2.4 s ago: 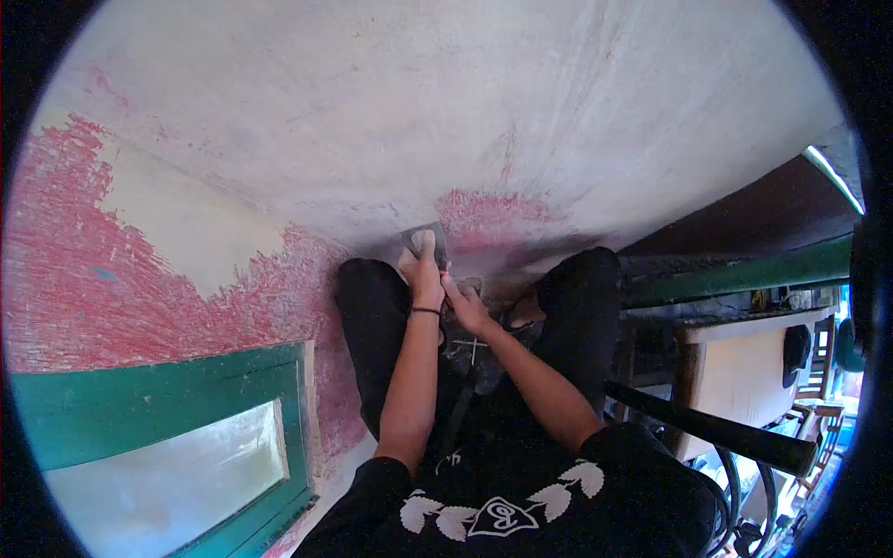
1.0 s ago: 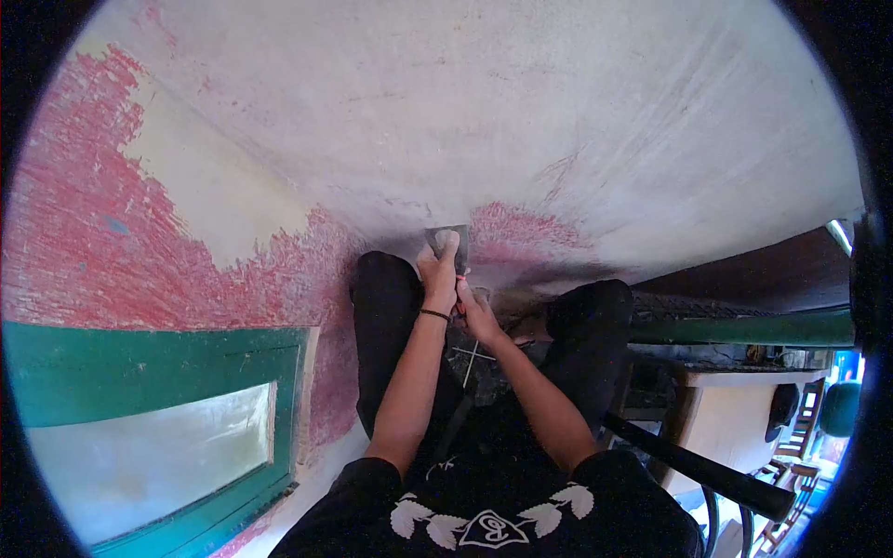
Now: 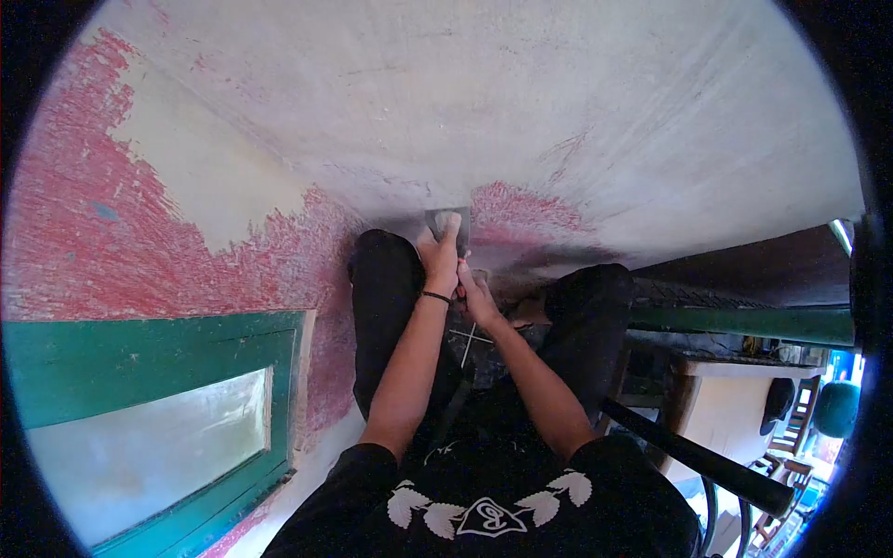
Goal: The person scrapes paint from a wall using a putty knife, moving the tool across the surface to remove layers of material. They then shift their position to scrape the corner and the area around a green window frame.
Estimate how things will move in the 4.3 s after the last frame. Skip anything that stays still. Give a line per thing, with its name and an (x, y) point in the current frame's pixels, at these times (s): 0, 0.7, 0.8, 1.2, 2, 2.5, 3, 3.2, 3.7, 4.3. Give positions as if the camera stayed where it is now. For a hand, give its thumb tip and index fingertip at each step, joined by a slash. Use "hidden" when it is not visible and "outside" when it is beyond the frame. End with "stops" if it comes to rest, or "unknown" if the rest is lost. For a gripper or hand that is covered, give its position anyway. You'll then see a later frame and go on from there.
left hand: (455, 216)/(452, 222) (454, 216)/(450, 221) (449, 216)/(443, 220) (442, 200)/(451, 205) (462, 220)/(462, 220) (459, 221)/(457, 224) (458, 214)/(457, 217) stops
right hand: (460, 266)/(450, 286) (461, 262)/(457, 295) (460, 264)/(457, 298) (466, 247)/(463, 267) (464, 266)/(464, 269) (461, 267)/(459, 269) (462, 262)/(462, 259) (464, 265)/(465, 270) stops

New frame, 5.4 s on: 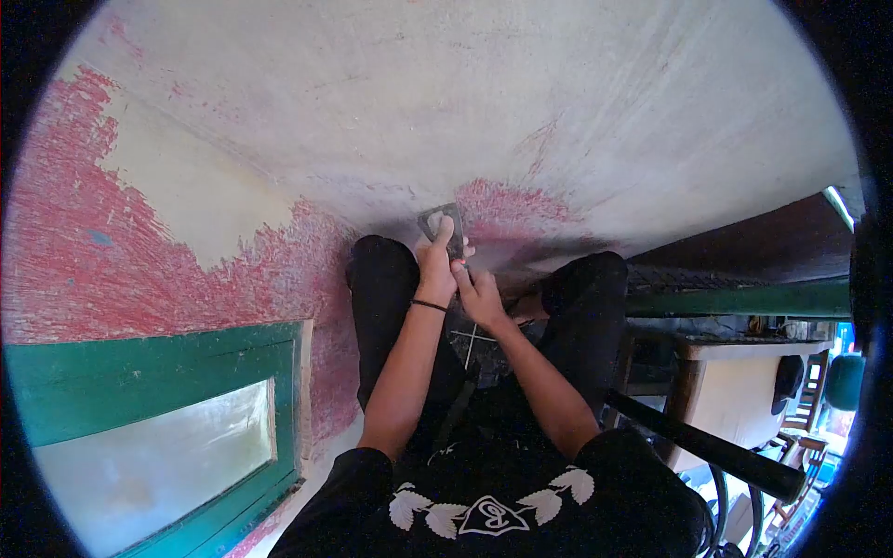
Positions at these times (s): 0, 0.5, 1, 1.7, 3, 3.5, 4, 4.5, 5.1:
putty knife with red and black handle: (451, 239) (450, 239) (449, 237) (452, 241) (451, 241) (448, 236) (469, 254) (508, 275) (475, 274)
left hand: (448, 216)/(449, 221) (446, 217)/(448, 221) (447, 215)/(448, 219) (449, 219)/(450, 226) (447, 218)/(449, 226) (444, 215)/(446, 221) (467, 234)/(471, 249) (482, 254)/(476, 263) (453, 253)/(459, 246)
right hand: (455, 264)/(457, 269) (456, 262)/(457, 270) (452, 263)/(453, 272) (457, 261)/(456, 266) (452, 266)/(454, 272) (453, 265)/(454, 271) (471, 274)/(471, 285) (502, 292)/(499, 304) (487, 309)/(496, 285)

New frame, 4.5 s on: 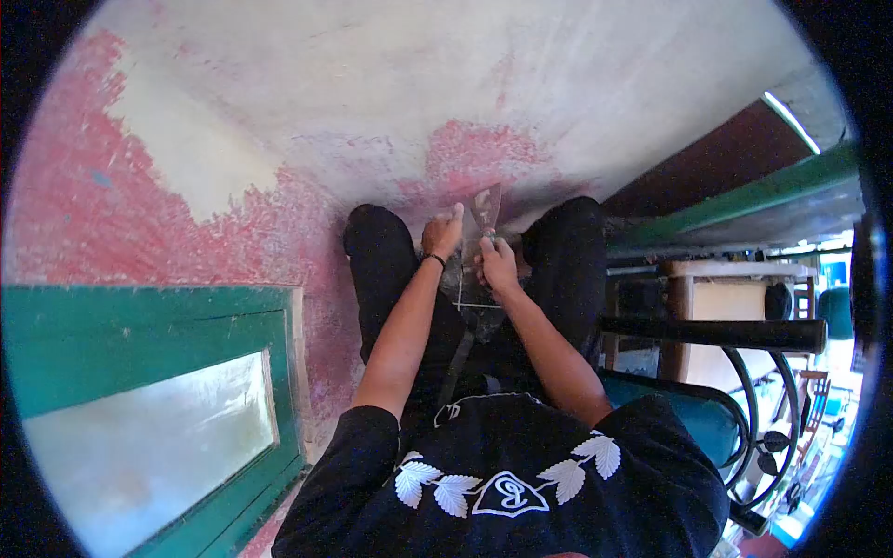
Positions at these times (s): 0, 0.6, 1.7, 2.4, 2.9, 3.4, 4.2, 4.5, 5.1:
putty knife with red and black handle: (487, 220) (456, 216) (454, 206) (442, 203) (471, 187) (504, 167) (485, 202) (518, 208) (509, 228)
left hand: (459, 208)/(454, 221) (432, 199)/(437, 194) (431, 192)/(440, 185) (421, 182)/(424, 174) (460, 176)/(468, 186) (505, 159)/(511, 162) (480, 195)/(478, 212) (471, 257)/(458, 255) (485, 253)/(474, 247)
right hand: (484, 237)/(482, 249) (472, 246)/(478, 222) (477, 235)/(479, 210) (465, 237)/(467, 209) (475, 221)/(488, 193) (503, 200)/(524, 172) (480, 231)/(504, 202) (494, 236)/(505, 227) (489, 248)/(491, 249)

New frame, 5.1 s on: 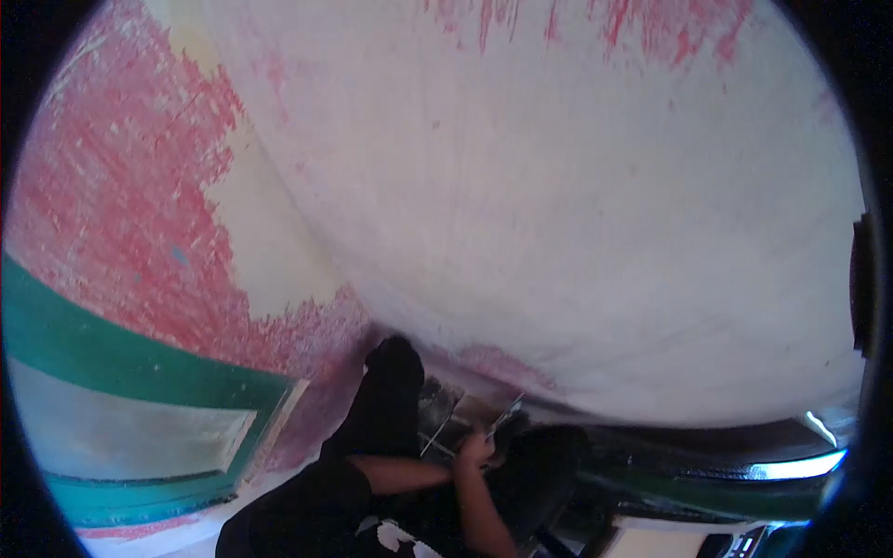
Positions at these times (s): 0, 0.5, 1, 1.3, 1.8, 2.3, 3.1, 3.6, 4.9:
putty knife with red and black handle: (502, 418) (457, 406) (364, 387) (401, 378) (439, 403) (294, 365) (300, 353) (295, 398) (360, 461)
small teal plastic stool: hidden hidden hidden (428, 483) (428, 483) (428, 483) (428, 483) (428, 483) (435, 462)
left hand: (472, 426)/(466, 414) (465, 437)/(467, 421) (360, 433)/(363, 418) (261, 449)/(268, 445) (246, 475)/(237, 461) (297, 366)/(304, 366) (288, 341)/(303, 338) (275, 382)/(286, 371) (359, 451)/(371, 448)
right hand: (476, 426)/(478, 426) (457, 403)/(440, 405) (360, 429)/(373, 386) (397, 415)/(418, 374) (431, 432)/(455, 397) (321, 393)/(312, 360) (329, 385)/(320, 345) (359, 403)/(355, 375) (431, 417)/(440, 420)

